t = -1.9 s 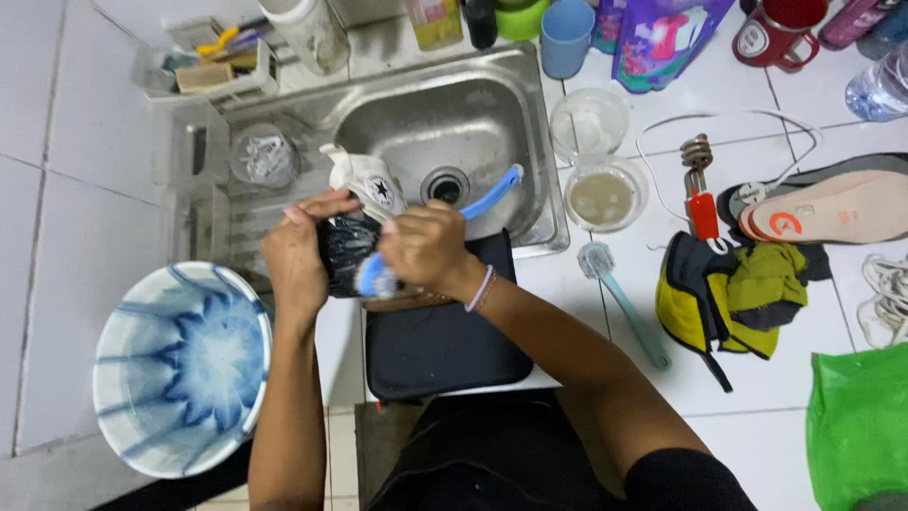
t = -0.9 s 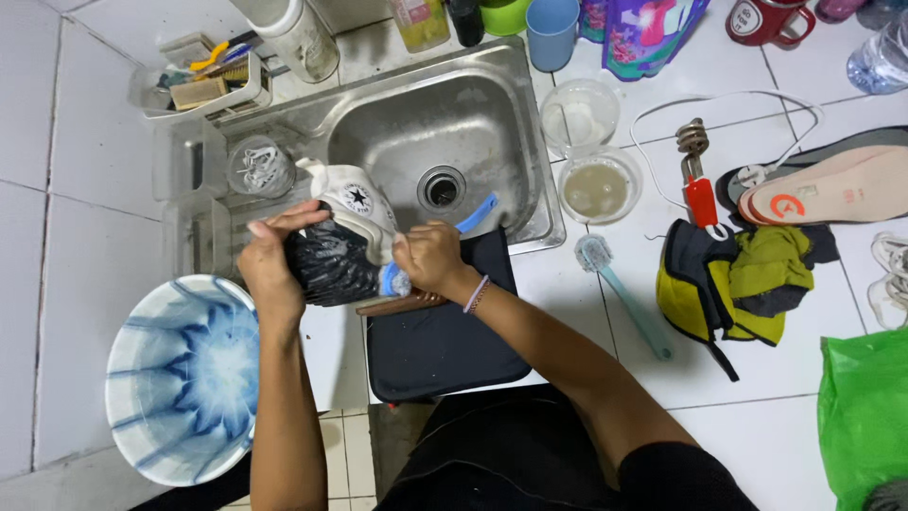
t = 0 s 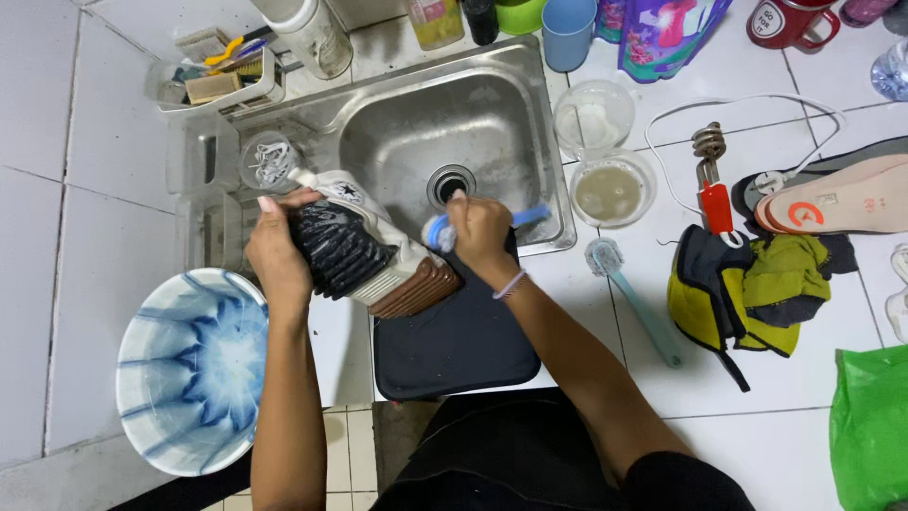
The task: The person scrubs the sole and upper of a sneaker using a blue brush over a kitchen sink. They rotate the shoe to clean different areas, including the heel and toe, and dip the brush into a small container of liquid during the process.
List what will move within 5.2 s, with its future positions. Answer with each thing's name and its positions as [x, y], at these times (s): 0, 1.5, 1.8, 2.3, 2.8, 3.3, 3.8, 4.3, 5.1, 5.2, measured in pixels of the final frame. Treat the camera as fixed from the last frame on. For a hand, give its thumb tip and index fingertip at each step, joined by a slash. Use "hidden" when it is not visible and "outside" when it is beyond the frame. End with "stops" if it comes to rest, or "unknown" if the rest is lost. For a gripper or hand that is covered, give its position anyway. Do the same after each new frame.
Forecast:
white high-top sneaker with black and brown sole: [366, 253] [377, 266] [388, 269] [396, 278] stops
bright blue scrub brush: [485, 224] [444, 267] [446, 283] [459, 277] [455, 287] [460, 306] [453, 268] [455, 267] [480, 272] [493, 261]
left hand: [263, 198]/[319, 195] [378, 159]/[366, 151] [414, 169]/[388, 174] [368, 189]/[366, 184] [359, 188]/[352, 192] [350, 181]/[343, 189] [352, 193]/[347, 198] [362, 180]/[354, 187] [417, 290]/[377, 154] [395, 300]/[386, 170]
right hand: [457, 195]/[456, 228] [435, 245]/[435, 193] [418, 265]/[440, 216] [430, 259]/[453, 208] [420, 273]/[430, 258] [429, 288]/[437, 265] [420, 245]/[437, 191] [418, 247]/[435, 193] [456, 259]/[459, 235] [493, 244]/[479, 256]

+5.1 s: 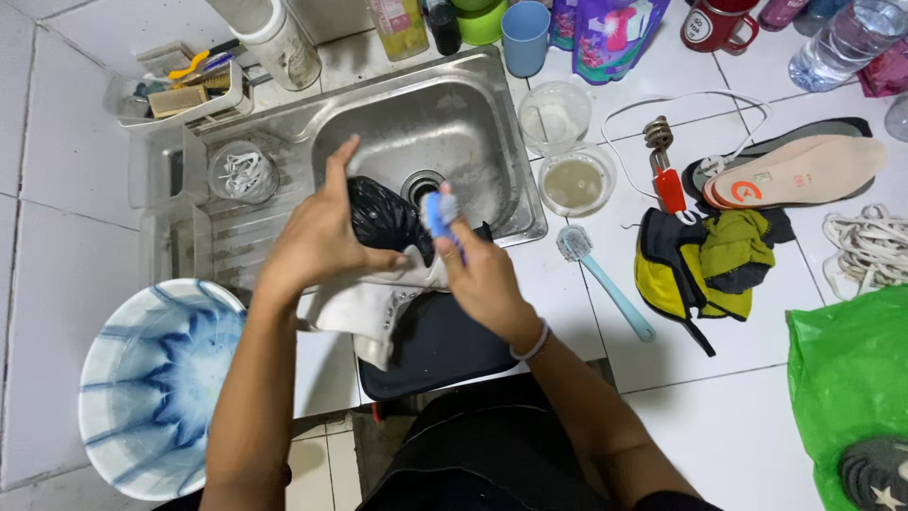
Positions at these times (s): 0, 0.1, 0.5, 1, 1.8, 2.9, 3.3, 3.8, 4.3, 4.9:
white high-top sneaker with black and brown sole: [380, 265] [381, 261] [388, 269] [388, 262] [389, 267] [391, 268] [401, 265] [384, 261] [391, 253] [414, 259]
bright blue scrub brush: [463, 253] [474, 240] [503, 224] [473, 255] [464, 239] [472, 267] [457, 207] [444, 266] [461, 255] [498, 220]
left hand: [404, 270]/[358, 142] [383, 282]/[368, 157] [412, 258]/[388, 179] [415, 249]/[390, 171] [419, 252]/[393, 173] [417, 257]/[402, 171] [426, 253]/[400, 169] [407, 247]/[385, 159] [347, 149]/[409, 145] [452, 233]/[411, 125]
right hand: [439, 240]/[440, 220] [474, 221]/[461, 239] [446, 210]/[442, 189] [434, 233]/[439, 184] [407, 214]/[420, 158] [427, 246]/[427, 195] [420, 172]/[418, 148] [410, 246]/[420, 220] [420, 237]/[420, 189] [436, 208]/[425, 155]

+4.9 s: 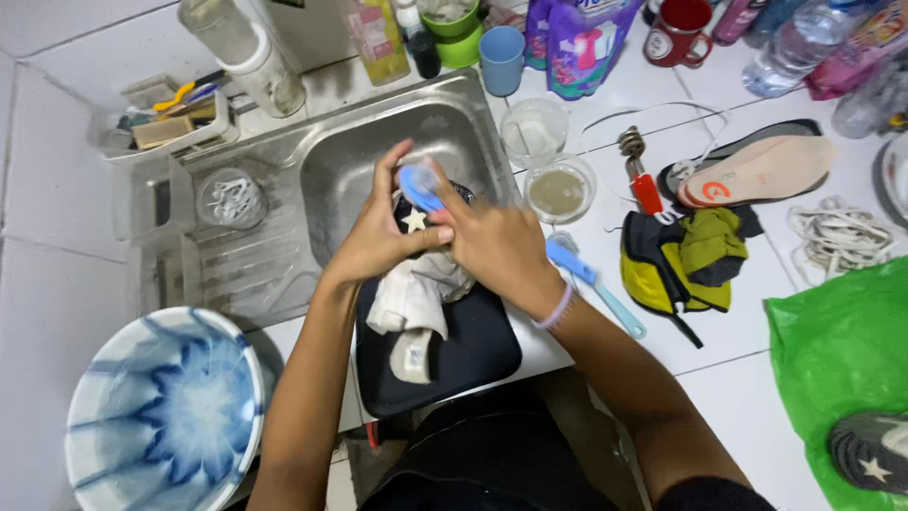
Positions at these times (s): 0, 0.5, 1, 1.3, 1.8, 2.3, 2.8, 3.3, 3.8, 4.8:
white high-top sneaker with black and brown sole: [417, 267] [414, 264] [451, 269] [437, 279] [415, 279] [416, 269] [399, 274] [403, 279] [416, 280] [448, 276]
bright blue scrub brush: [497, 224] [498, 231] [518, 242] [502, 248] [490, 237] [505, 239] [522, 255] [605, 195] [625, 195] [451, 138]
left hand: [453, 240]/[408, 141] [422, 252]/[416, 164] [422, 183]/[457, 180] [448, 193]/[441, 192] [406, 192]/[390, 201] [402, 187]/[387, 195] [368, 197]/[351, 206] [356, 212]/[364, 189] [361, 218]/[394, 203] [392, 202]/[415, 204]
right hand: [437, 216]/[425, 167] [448, 217]/[449, 187] [467, 232]/[462, 194] [450, 246]/[435, 215] [436, 240]/[420, 213] [459, 253]/[446, 228] [484, 257]/[482, 255] [561, 189]/[568, 192] [584, 188]/[584, 180] [388, 200]/[426, 209]

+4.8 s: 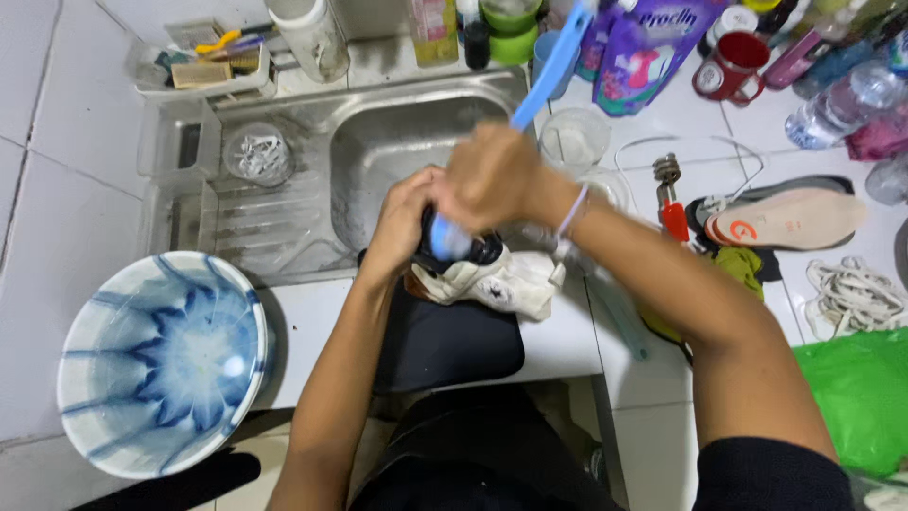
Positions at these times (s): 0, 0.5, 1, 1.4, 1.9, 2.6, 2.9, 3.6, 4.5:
white high-top sneaker with black and brown sole: [480, 268] [465, 261] [472, 258] [466, 251] [453, 250] [457, 250] [438, 258] [426, 273] [432, 268]
bright blue scrub brush: [511, 131] [507, 127] [514, 134] [532, 121] [498, 157] [490, 137] [480, 176] [477, 202] [498, 217]
left hand: [437, 184]/[460, 191] [428, 181]/[440, 184] [434, 177]/[450, 172] [430, 171]/[443, 170] [420, 170]/[433, 171] [412, 167]/[423, 161] [403, 185]/[416, 181] [390, 215]/[398, 205] [411, 197]/[401, 194]
right hand: [436, 181]/[471, 197] [443, 160]/[476, 173] [440, 181]/[475, 198] [462, 163]/[495, 176] [434, 215]/[460, 222] [415, 178]/[448, 188] [423, 187]/[451, 206] [435, 190]/[452, 216] [470, 196]/[471, 224]

